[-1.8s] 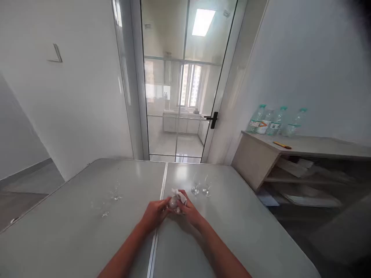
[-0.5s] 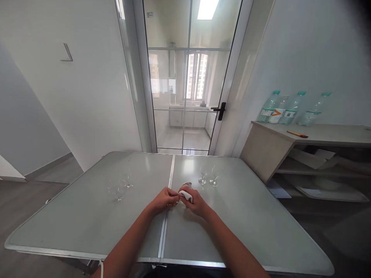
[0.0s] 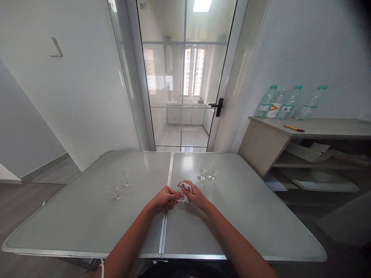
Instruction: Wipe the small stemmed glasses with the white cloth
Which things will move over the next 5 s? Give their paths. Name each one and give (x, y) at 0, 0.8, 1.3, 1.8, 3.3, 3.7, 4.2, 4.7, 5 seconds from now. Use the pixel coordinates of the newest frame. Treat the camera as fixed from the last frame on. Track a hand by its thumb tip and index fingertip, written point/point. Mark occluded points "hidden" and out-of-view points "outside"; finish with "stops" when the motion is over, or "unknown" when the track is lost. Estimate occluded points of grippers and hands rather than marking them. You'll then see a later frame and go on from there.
white cloth: (185, 189) (189, 180) (191, 184) (191, 187) (191, 188) (183, 185) (186, 189) (186, 189) (180, 198)
small clear stemmed glass: (181, 195) (182, 189) (184, 187) (184, 188) (187, 194) (175, 184) (183, 187) (183, 184) (176, 183)
left hand: (182, 194)/(178, 204) (183, 196)/(177, 191) (181, 193)/(177, 196) (182, 194)/(176, 198) (182, 198)/(180, 201) (176, 182)/(173, 188) (182, 198)/(183, 199) (181, 187)/(179, 193) (179, 185)/(172, 185)
right hand: (182, 189)/(179, 188) (194, 176)/(187, 176) (189, 180)/(186, 173) (188, 185)/(184, 173) (189, 178)/(183, 183) (187, 181)/(185, 176) (184, 188)/(182, 191) (191, 179)/(181, 179) (179, 185)/(176, 189)

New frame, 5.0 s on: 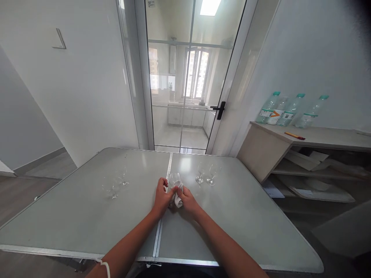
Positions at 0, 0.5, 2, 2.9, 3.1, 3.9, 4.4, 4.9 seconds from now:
white cloth: (178, 198) (179, 211) (182, 206) (180, 197) (179, 204) (208, 208) (230, 222) (229, 212)
small clear stemmed glass: (174, 183) (175, 187) (179, 193) (168, 183) (168, 183) (193, 181) (226, 182) (224, 175)
left hand: (177, 185)/(170, 185) (170, 182)/(175, 177) (179, 203)/(178, 184) (169, 185)/(162, 174) (172, 185)/(165, 174) (171, 182)/(169, 176) (168, 180)/(170, 181) (168, 180)/(170, 182)
right hand: (178, 186)/(174, 189) (178, 192)/(177, 196) (178, 194)/(179, 192) (184, 201)/(172, 191) (181, 207)/(166, 198) (191, 203)/(188, 197) (219, 201)/(221, 191) (221, 192)/(220, 183)

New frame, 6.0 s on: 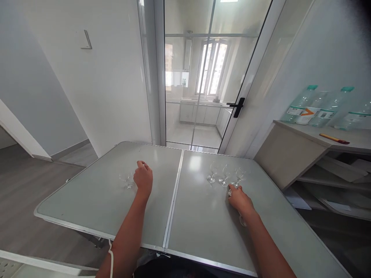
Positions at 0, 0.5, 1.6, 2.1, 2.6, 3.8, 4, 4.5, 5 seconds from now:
white cloth: (242, 220) (221, 194) (200, 190) (198, 178) (193, 183) (202, 189) (202, 192) (197, 182) (201, 192)
small clear stemmed glass: (141, 168) (176, 170) (189, 180) (186, 181) (189, 183) (193, 186) (193, 188) (188, 181) (195, 188)
left hand: (146, 166)/(143, 164) (174, 174)/(177, 175) (187, 187)/(186, 175) (185, 188)/(185, 176) (184, 189)/(187, 178) (187, 191)/(189, 181) (190, 196)/(191, 182) (185, 182)/(185, 177) (190, 194)/(191, 182)
right hand: (234, 196)/(230, 186) (223, 194)/(214, 180) (207, 179)/(203, 169) (199, 184)/(195, 179) (196, 189)/(192, 181) (203, 189)/(195, 182) (203, 197)/(195, 190) (206, 190)/(195, 180) (202, 192)/(195, 188)

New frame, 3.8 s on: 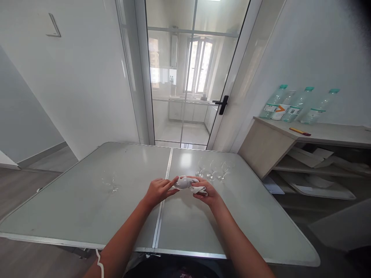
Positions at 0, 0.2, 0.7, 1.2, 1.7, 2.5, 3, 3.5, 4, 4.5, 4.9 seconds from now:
white cloth: (191, 185) (190, 188) (185, 179) (190, 188) (184, 190) (191, 186) (192, 189) (189, 184) (184, 179) (191, 188) (188, 187)
small clear stemmed glass: (182, 183) (182, 185) (177, 179) (184, 185) (181, 189) (183, 182) (181, 184) (188, 199) (180, 179) (186, 188) (182, 178)
left hand: (176, 189)/(178, 178) (179, 193)/(180, 179) (174, 180)/(174, 175) (180, 192)/(180, 180) (182, 196)/(181, 183) (182, 191)/(180, 177) (181, 190)/(178, 179) (186, 207)/(179, 199) (180, 181)/(172, 187) (182, 196)/(180, 199) (181, 184)/(177, 188)
right hand: (191, 185)/(184, 179) (192, 193)/(184, 187) (195, 186)/(184, 177) (191, 188)/(184, 185) (195, 194)/(185, 196) (193, 184)/(189, 180) (192, 181)/(185, 175) unknown

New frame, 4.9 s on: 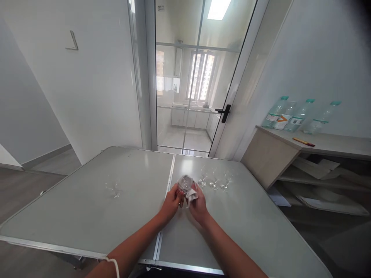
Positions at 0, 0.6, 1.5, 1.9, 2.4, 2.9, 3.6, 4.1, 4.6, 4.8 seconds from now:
white cloth: (191, 195) (180, 197) (183, 203) (185, 194) (185, 187) (190, 181) (183, 194) (183, 193) (177, 199) (178, 191)
small clear stemmed glass: (185, 185) (180, 183) (176, 188) (174, 184) (182, 196) (171, 184) (169, 183) (176, 188) (175, 187) (173, 183)
left hand: (183, 191)/(180, 196) (179, 187)/(175, 184) (172, 185)/(174, 175) (172, 184)/(173, 175) (181, 190)/(180, 180) (168, 183)/(164, 173) (171, 187)/(164, 174) (176, 191)/(171, 176) (172, 185)/(173, 174) (173, 186)/(171, 174)
right hand: (190, 188)/(186, 184) (180, 189)/(177, 184) (178, 194)/(176, 198) (188, 183)/(184, 185) (185, 184)/(182, 174) (190, 183)/(188, 180) (184, 188)/(183, 188) (183, 187)/(181, 188) (177, 192)/(179, 199) (177, 192)/(179, 196)

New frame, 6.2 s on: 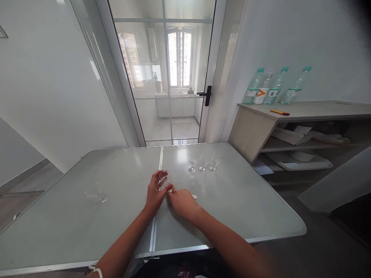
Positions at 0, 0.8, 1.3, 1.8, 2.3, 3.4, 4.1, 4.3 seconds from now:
white cloth: (193, 197) (198, 202) (201, 206) (200, 205) (169, 191) (171, 173) (172, 183) (170, 179)
small clear stemmed glass: (164, 181) (180, 178) (200, 169) (201, 170) (196, 172) stops
small clear stemmed glass: (99, 195) (99, 195) (99, 195) (99, 195) (99, 195) (166, 183) (160, 198) (159, 197)
left hand: (171, 184)/(163, 172) (174, 184)/(166, 169) (171, 181)/(168, 175) (161, 178)/(164, 179) (101, 208)/(104, 207) (172, 188)/(169, 175) (170, 189)/(170, 194) (168, 186)/(169, 194)
right hand: (174, 198)/(168, 192) (182, 198)/(177, 186) (193, 193)/(195, 179) (195, 189)/(197, 179) (171, 183)/(166, 180) (175, 180)/(174, 174) (174, 185)/(169, 177) (174, 186)/(171, 179)

